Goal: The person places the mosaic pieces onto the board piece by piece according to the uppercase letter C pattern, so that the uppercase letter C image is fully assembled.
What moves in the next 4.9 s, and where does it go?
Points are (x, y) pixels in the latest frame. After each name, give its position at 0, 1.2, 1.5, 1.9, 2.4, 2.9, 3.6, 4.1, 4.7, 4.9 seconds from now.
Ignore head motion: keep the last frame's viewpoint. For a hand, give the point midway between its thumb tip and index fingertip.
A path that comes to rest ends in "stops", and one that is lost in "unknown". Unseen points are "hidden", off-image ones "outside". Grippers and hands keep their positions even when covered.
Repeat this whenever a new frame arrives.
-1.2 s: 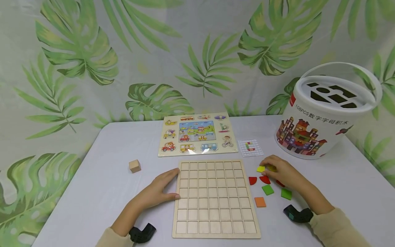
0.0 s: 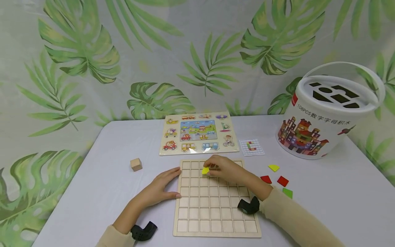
red square tile: (283, 181) (283, 181) (283, 181) (283, 181) (282, 181) (280, 180) (230, 164) (214, 172) stops
right hand: (208, 169) (208, 171) (219, 164) (251, 165) (282, 177) (281, 179) (232, 164) (215, 171) (215, 171) (222, 166)

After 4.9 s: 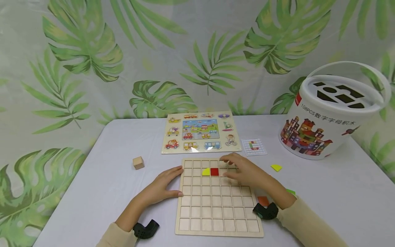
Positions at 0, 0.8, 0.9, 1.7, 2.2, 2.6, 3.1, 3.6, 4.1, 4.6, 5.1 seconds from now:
yellow quarter-circle tile: (276, 167) (276, 167) (276, 167) (273, 169) (251, 163) (226, 167) (223, 171) stops
right hand: (224, 166) (275, 164) (276, 166) (271, 169) (250, 163) (227, 167) (224, 170) (224, 172) (246, 167) (268, 185) (269, 188)

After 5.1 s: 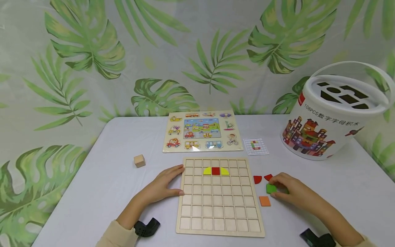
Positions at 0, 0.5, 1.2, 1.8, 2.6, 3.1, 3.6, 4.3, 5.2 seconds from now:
green square tile: (271, 189) (240, 176) (217, 175) (212, 180) (208, 180) stops
right hand: (271, 188) (241, 177) (219, 176) (213, 179) (211, 180) (213, 179) (239, 173) (288, 189) (288, 195)

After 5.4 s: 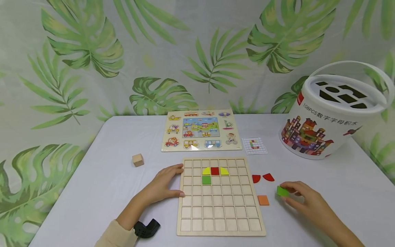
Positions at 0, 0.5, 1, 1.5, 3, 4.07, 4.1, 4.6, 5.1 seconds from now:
green square tile: (283, 191) (244, 177) (216, 172) (210, 187) (207, 189) stops
red quarter-circle tile: (256, 178) (256, 178) (256, 178) (256, 178) hidden (258, 183) (258, 183) (258, 183) (248, 181)
right hand: (281, 191) (245, 178) (218, 173) (211, 188) (231, 178) (259, 181) (259, 182) (260, 184) (250, 183)

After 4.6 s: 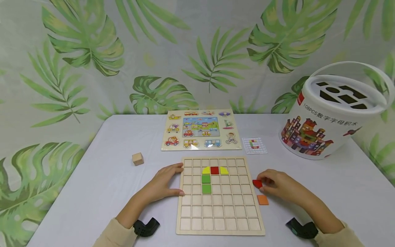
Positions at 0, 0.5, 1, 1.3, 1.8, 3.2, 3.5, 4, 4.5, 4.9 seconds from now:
red quarter-circle tile: (257, 183) (248, 181) (219, 196) (212, 200) (208, 199) stops
orange square tile: (262, 200) (262, 200) (262, 200) (262, 200) (262, 200) (262, 200) (263, 199) (259, 197) (232, 198) (222, 199)
right hand: (260, 184) (250, 182) (222, 197) (214, 200) (210, 198) (258, 197) (262, 199) (258, 197) (233, 198) (223, 199)

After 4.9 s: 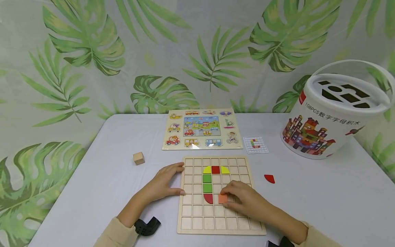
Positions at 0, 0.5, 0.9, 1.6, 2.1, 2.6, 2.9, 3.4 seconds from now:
right hand: (224, 199) (221, 198) (222, 195) (259, 177) (267, 178) stops

